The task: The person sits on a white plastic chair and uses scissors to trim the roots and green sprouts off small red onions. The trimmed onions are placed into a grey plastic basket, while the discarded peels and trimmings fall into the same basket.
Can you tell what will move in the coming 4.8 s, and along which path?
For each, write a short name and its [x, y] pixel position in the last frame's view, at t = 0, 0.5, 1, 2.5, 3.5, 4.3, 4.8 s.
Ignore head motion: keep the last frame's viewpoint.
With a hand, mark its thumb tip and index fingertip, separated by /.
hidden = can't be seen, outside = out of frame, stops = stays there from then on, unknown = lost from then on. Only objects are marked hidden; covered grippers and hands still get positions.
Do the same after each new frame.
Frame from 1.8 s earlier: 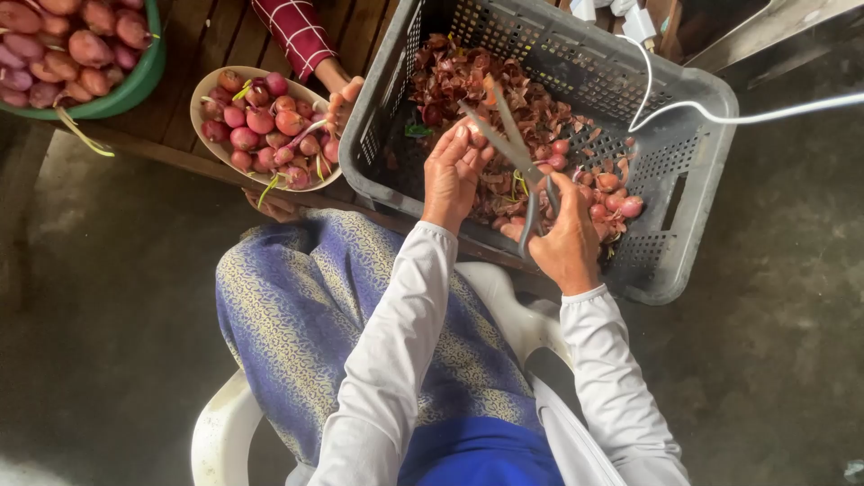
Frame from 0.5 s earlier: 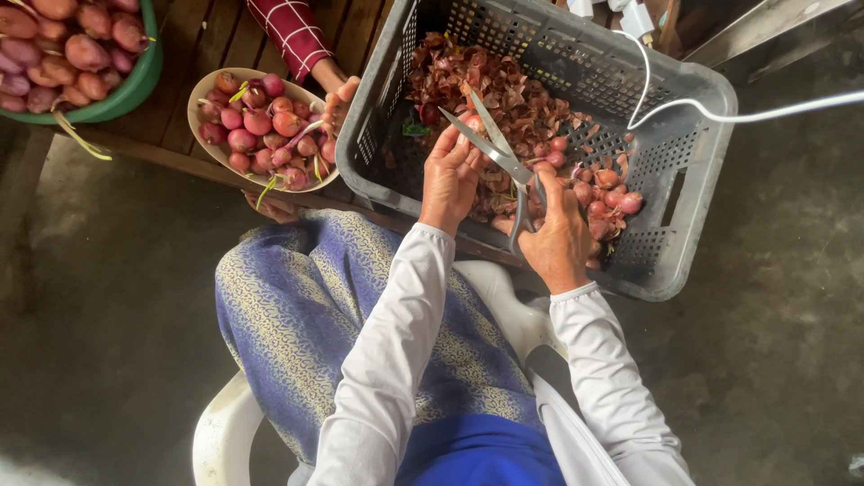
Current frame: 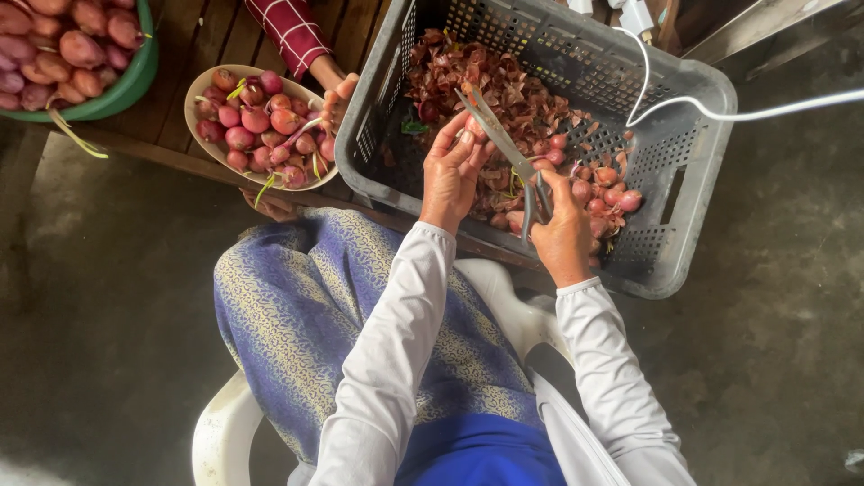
left hand: [470, 131]/[468, 112] [470, 132]/[472, 121] [472, 131]/[469, 114] [474, 134]/[472, 121] [471, 131]/[475, 131] stops
right hand: [509, 211]/[541, 168] [497, 221]/[539, 162] [500, 206]/[544, 162] [490, 223]/[538, 164] [501, 218]/[542, 162] [502, 217]/[541, 165] [519, 216]/[547, 170]

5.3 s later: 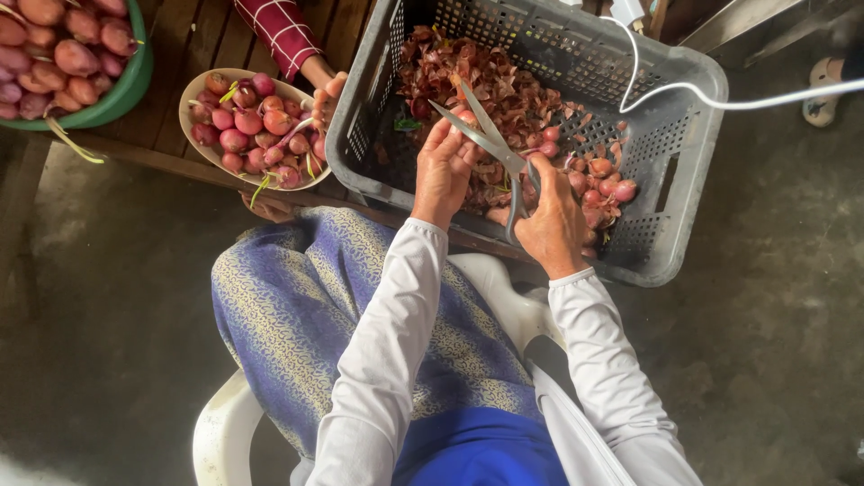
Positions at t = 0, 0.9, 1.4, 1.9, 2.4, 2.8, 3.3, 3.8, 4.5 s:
grey-handled scissors: [513, 161] [516, 155] [513, 160] [512, 162] [515, 162] [530, 171] [527, 208] stops
small red onion with green sprout: [466, 121] [465, 123] [465, 132] [465, 123] [463, 128] [475, 125] [536, 162] [532, 168] [525, 171]
left hand: [457, 125]/[458, 108] [460, 123]/[457, 104] [460, 125]/[460, 110] [462, 125]/[459, 109] [461, 128]/[456, 113] [469, 130]/[466, 108] [540, 166]/[540, 146] [532, 169]/[531, 153] [519, 156]/[523, 152]
right hand: [494, 206]/[531, 157] [484, 211]/[532, 154] [503, 205]/[533, 157] [484, 214]/[527, 158] [501, 204]/[533, 163] [531, 204]/[548, 175] [544, 168]/[544, 152] [539, 172]/[543, 172] [538, 172]/[542, 168]

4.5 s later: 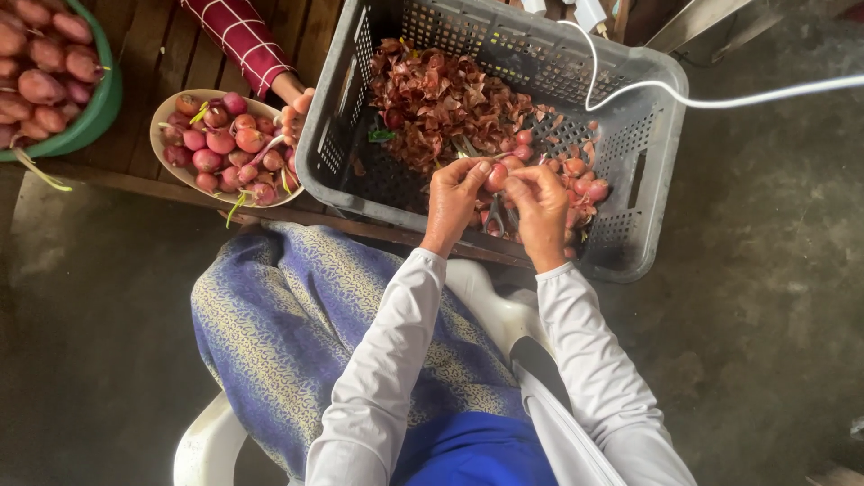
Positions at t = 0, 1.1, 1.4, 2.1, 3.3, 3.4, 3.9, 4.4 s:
left hand: [489, 162]/[493, 157] [488, 167]/[492, 169] [495, 170]/[499, 163] [489, 165]/[487, 174] [490, 170]/[490, 180] [487, 168]/[487, 178] [479, 161]/[482, 177] [473, 159]/[477, 176]
right hand: [507, 177]/[511, 172] [515, 171]/[512, 171] [484, 188]/[500, 162] [483, 189]/[499, 171] [481, 196]/[496, 170] [482, 191]/[494, 169] [484, 190]/[495, 170] [493, 182]/[499, 182]

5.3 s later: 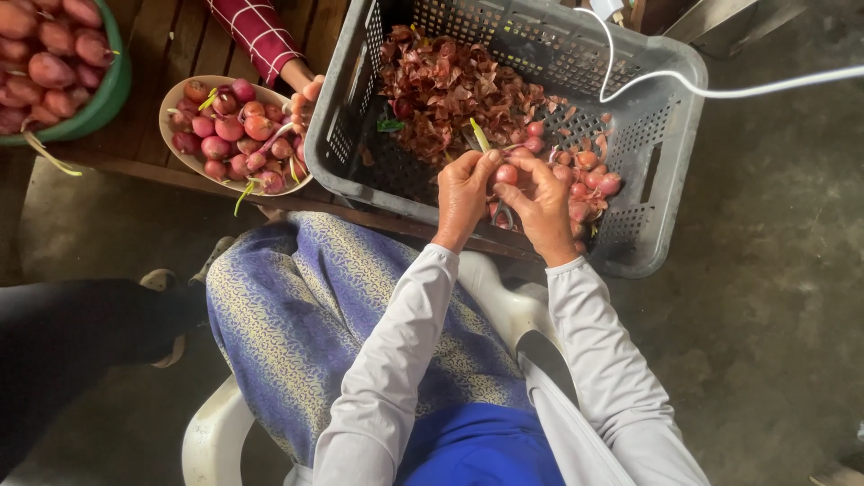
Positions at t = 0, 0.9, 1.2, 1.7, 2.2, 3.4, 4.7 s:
right hand: [493, 183]/[507, 158] [497, 182]/[513, 154] [500, 181]/[511, 154] [501, 173]/[503, 162] [517, 163]/[500, 173] [494, 180]/[501, 162] [501, 174]/[503, 168]

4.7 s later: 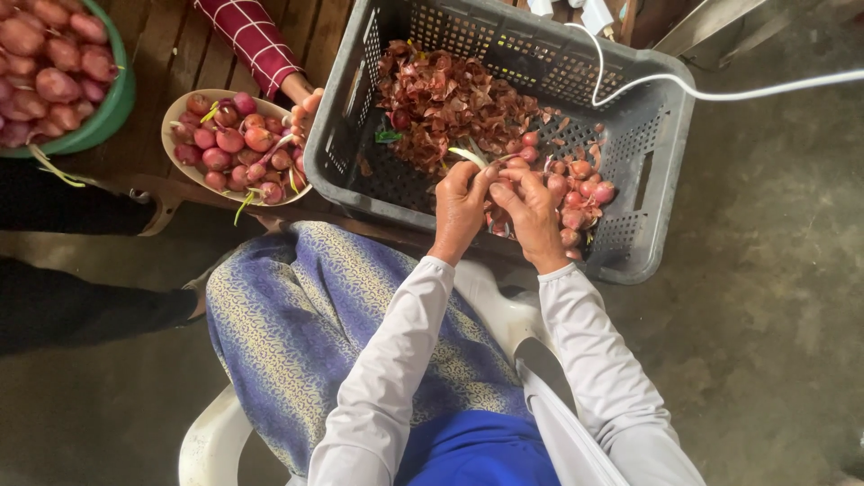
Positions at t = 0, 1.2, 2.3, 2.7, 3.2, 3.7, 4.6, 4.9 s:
grey-handled scissors: hidden [492, 179] [526, 204] [521, 201] [509, 199] [503, 196] stops
small red onion with green sprout: [497, 182] [464, 174] [450, 146] [456, 143] [449, 149] [446, 148] stops
left hand: [491, 170]/[489, 178] [450, 152]/[432, 148] [444, 146]/[449, 137] [443, 145]/[448, 136] [441, 148]/[450, 143] [438, 150]/[449, 148] [439, 151]/[448, 148] [439, 154]/[442, 140]
right hand: [497, 182]/[499, 177] [499, 238]/[502, 190] [519, 262]/[551, 211] [524, 256]/[547, 209] [495, 259]/[529, 204] [498, 251]/[524, 201] stops

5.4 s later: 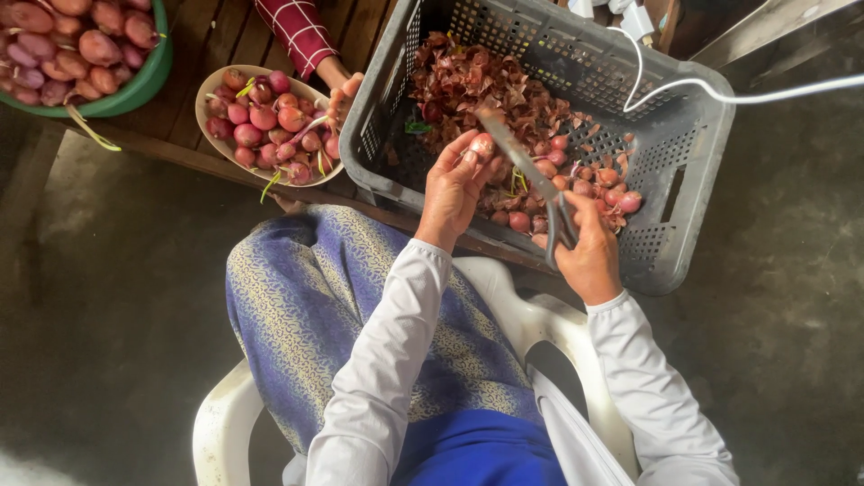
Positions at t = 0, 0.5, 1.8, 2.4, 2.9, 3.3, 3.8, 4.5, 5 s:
grey-handled scissors: [547, 189] [542, 191] [539, 190] [530, 185] [535, 183] stops
right hand: [533, 238]/[565, 194] [527, 242]/[562, 192] [534, 235]/[560, 189] [513, 242]/[557, 185] [527, 226]/[555, 181] [518, 239]/[557, 183] [529, 226]/[551, 182] [528, 227]/[552, 176] [522, 237]/[557, 178]

